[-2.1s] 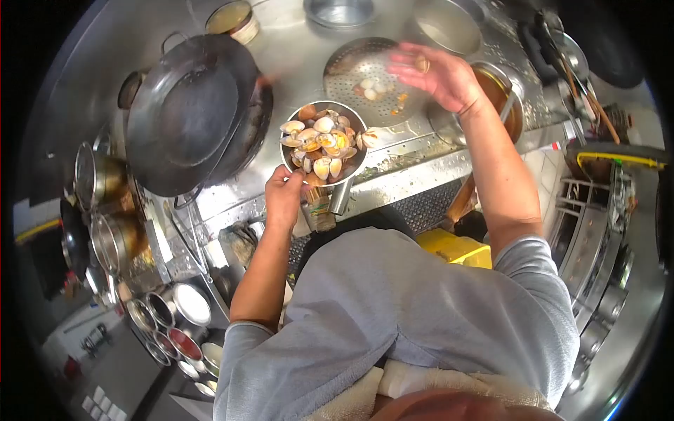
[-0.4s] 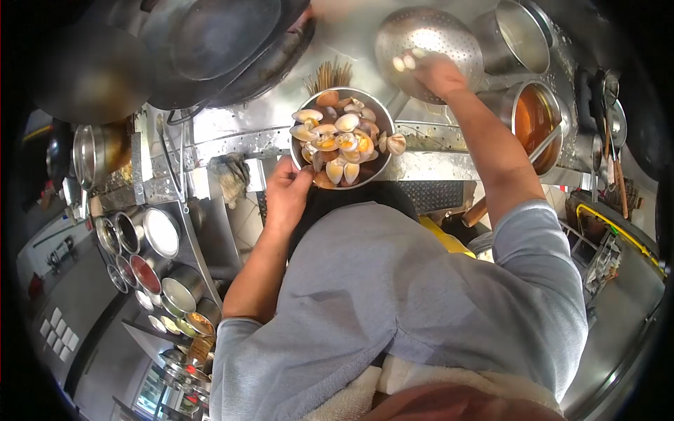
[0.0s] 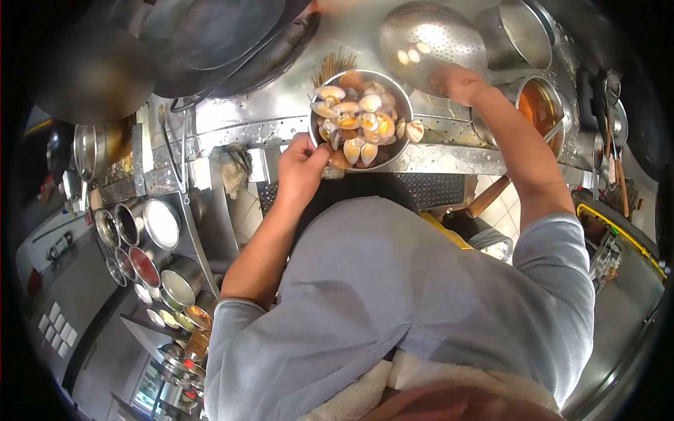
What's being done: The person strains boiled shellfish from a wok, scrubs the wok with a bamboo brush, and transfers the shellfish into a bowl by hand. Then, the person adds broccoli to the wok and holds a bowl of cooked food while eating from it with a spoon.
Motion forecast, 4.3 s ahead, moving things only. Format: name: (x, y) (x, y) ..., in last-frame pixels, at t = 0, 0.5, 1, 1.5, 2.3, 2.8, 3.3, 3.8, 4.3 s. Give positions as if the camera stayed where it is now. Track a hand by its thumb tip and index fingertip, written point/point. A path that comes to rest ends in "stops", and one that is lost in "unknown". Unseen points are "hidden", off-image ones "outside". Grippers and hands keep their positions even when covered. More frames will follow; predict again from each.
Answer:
steel bowl of clams: (360, 121) (361, 117) (367, 113) (361, 112) (278, 151) (231, 197) (216, 209) (189, 202) (197, 213)
perforated steel strainer with handle: (433, 49) (433, 49) (433, 49) (433, 49) (450, 69) outside (478, 53) (454, 68) (454, 68)
left hand: (326, 148)/(320, 159) (327, 142)/(329, 144) (328, 134)/(322, 144) (325, 134)/(325, 138) (237, 178)/(239, 181) (206, 222)/(207, 228) (196, 234)/(196, 241) (178, 235)/(179, 231) (195, 249)/(195, 247)
right hand: (439, 83)/(435, 80) (455, 78)/(455, 77) (457, 126)/(437, 104) (467, 121)/(462, 109) (365, 148)/(370, 156) (440, 164)/(466, 140) (412, 186)/(414, 164) (386, 11)/outside unknown

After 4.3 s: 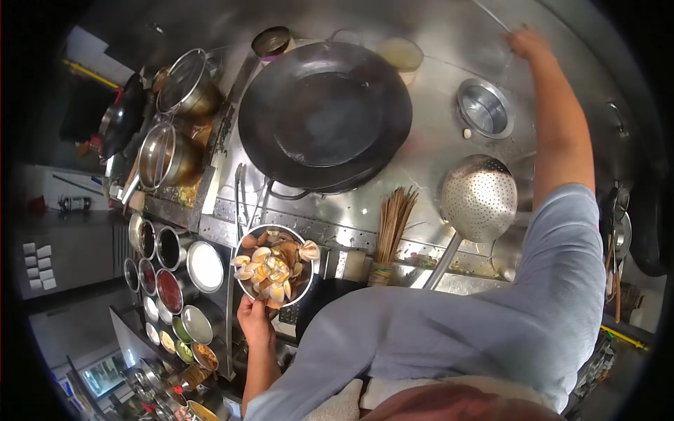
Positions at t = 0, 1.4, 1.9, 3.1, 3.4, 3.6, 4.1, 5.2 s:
steel bowl of clams: (274, 266) (283, 251) (259, 255) (235, 258) (235, 256) (229, 262) (241, 260) (333, 251)
steel ladle with wooden handle: hidden (531, 173) (527, 134) (478, 172) (341, 171) (311, 195) (339, 210) (545, 290)
left hand: (261, 293)/(262, 291) (255, 270)/(256, 270) (236, 278)/(239, 274) (217, 279)/(216, 282) (216, 277)/(218, 276) (214, 282)/(214, 285) (224, 283)/(226, 281) (300, 269)/(306, 264)
right hand: (503, 41)/(510, 34) (521, 184)/(516, 189) (505, 149)/(523, 147) (452, 200)/(457, 194) (346, 228)/(358, 213) (314, 227)/(320, 225) (366, 239)/(350, 230) (516, 311)/(537, 304)

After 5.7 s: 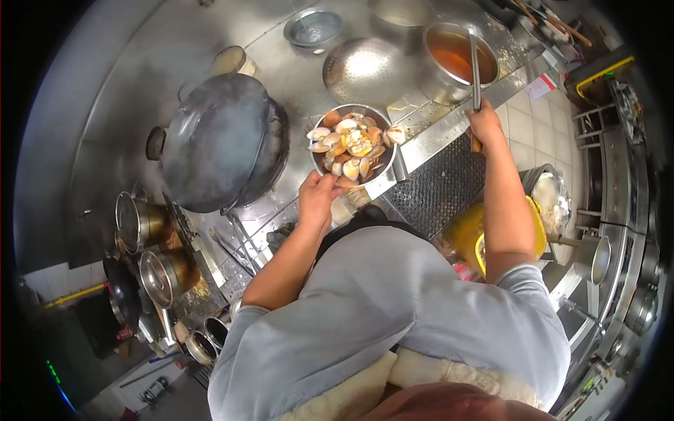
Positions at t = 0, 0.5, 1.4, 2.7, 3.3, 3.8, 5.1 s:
steel bowl of clams: (353, 144) (381, 162) (509, 382) hidden hidden hidden (476, 410)
small steel vegetable bowl: hidden (510, 370) (510, 370) (532, 318) (197, 179) (142, 144) (519, 331)
broccoli florets: hidden (512, 372) (512, 372) (524, 308) (201, 168) (206, 144) (222, 137)
left hand: (333, 174)/(334, 175) (343, 179)/(344, 179) (502, 347)/(500, 344) (522, 312)/(523, 310) (186, 199)/(189, 199) (146, 150)/(141, 150) (512, 322)/(514, 314)
right hand: (465, 112)/(476, 99) (484, 197)/(484, 196) (427, 350)/(430, 347) (460, 329)/(458, 321) (434, 248)/(430, 241) (408, 248)/(412, 238) (510, 350)/(509, 344)

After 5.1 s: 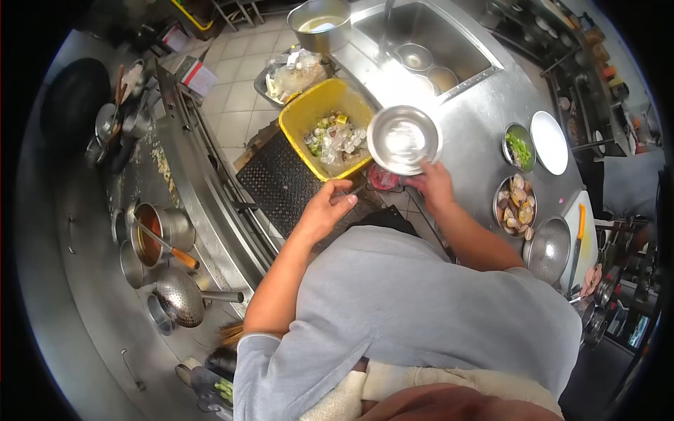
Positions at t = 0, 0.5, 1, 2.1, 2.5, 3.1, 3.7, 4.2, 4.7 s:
steel ladle with wooden handle: (161, 242) (161, 242) (161, 242) (164, 344) (178, 375) (237, 405) (203, 409) (171, 354) (148, 239)
left hand: (352, 198)/(350, 186) (313, 270)/(314, 267) (381, 328)/(380, 325) (364, 341)/(368, 340) (374, 333)/(378, 332) (380, 332)/(385, 328) (381, 340)/(386, 337) (375, 341)/(379, 338) (370, 339)/(373, 338)
right hand: (423, 160)/(419, 158) (341, 223)/(333, 216) (320, 280)/(319, 278) (178, 333)/(179, 331) (187, 354)/(188, 354) (240, 386)/(243, 383) (196, 392)/(206, 394) (187, 342)/(175, 334) (160, 245)/(151, 233)

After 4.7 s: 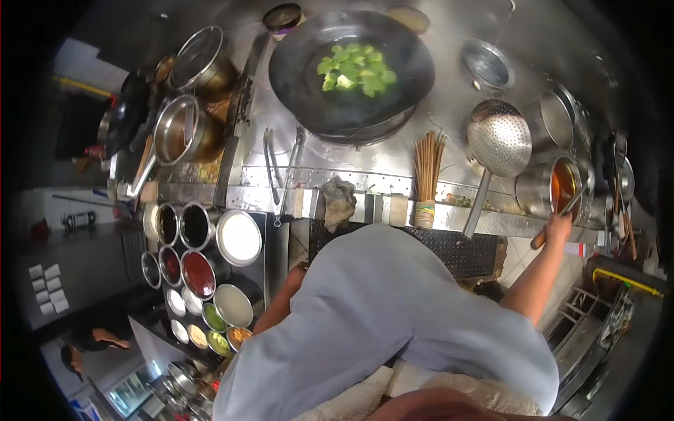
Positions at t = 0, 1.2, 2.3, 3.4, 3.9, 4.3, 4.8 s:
steel bowl of golden fried pieces: (239, 338) (239, 338) (239, 338) (239, 338) (245, 340) (260, 361) (278, 344)
metal spoon: hidden hidden hidden hidden hidden (250, 375) (276, 369)
left hand: (314, 271)/(309, 266) (348, 310)/(346, 305) (382, 351)/(385, 349) (265, 363)/(264, 356) (255, 351)/(258, 346) (267, 376)/(267, 371) (276, 360)/(278, 358)
right hand: (555, 211)/(565, 207) (338, 257)/(328, 245) (319, 291)/(314, 287) (271, 361)/(262, 362) (230, 362)/(227, 359) (256, 373)/(250, 375) (297, 372)/(288, 372)

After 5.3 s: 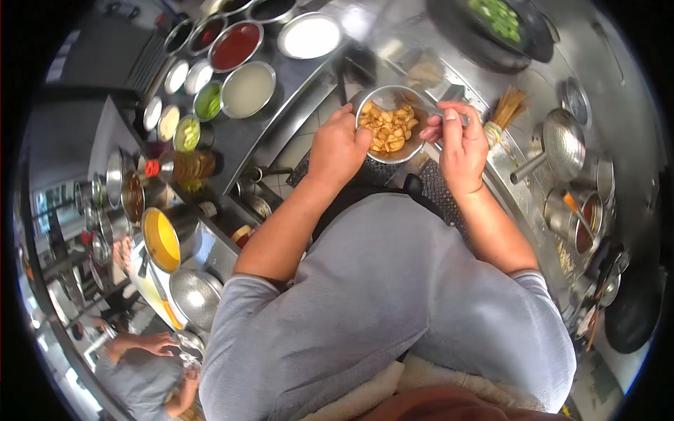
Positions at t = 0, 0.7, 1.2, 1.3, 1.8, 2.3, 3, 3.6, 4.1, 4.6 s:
steel bowl of golden fried pieces: (392, 124) (545, 138) (538, 114) (531, 111) (555, 111) (557, 119) (556, 122) (554, 126) (551, 126) (542, 115)
metal spoon: (427, 109) (576, 154) (594, 157) (593, 157) (599, 129) (583, 132) (581, 135) (574, 135) (571, 133) (600, 147)
left hand: (362, 128)/(353, 131) (536, 128)/(530, 128) (524, 100)/(520, 105) (516, 97)/(513, 101) (541, 95)/(534, 96) (546, 107)/(540, 109) (544, 108)/(536, 107) (544, 111)/(537, 108) (541, 111)/(535, 112) (532, 104)/(527, 106)
right hand: (448, 112)/(439, 107) (593, 179)/(587, 170) (607, 166)/(602, 162) (604, 163)/(603, 162) (612, 150)/(608, 143) (586, 150)/(589, 143) (585, 138)/(583, 132) (584, 146)/(577, 138) (588, 156)/(582, 148) (604, 161)/(604, 157)

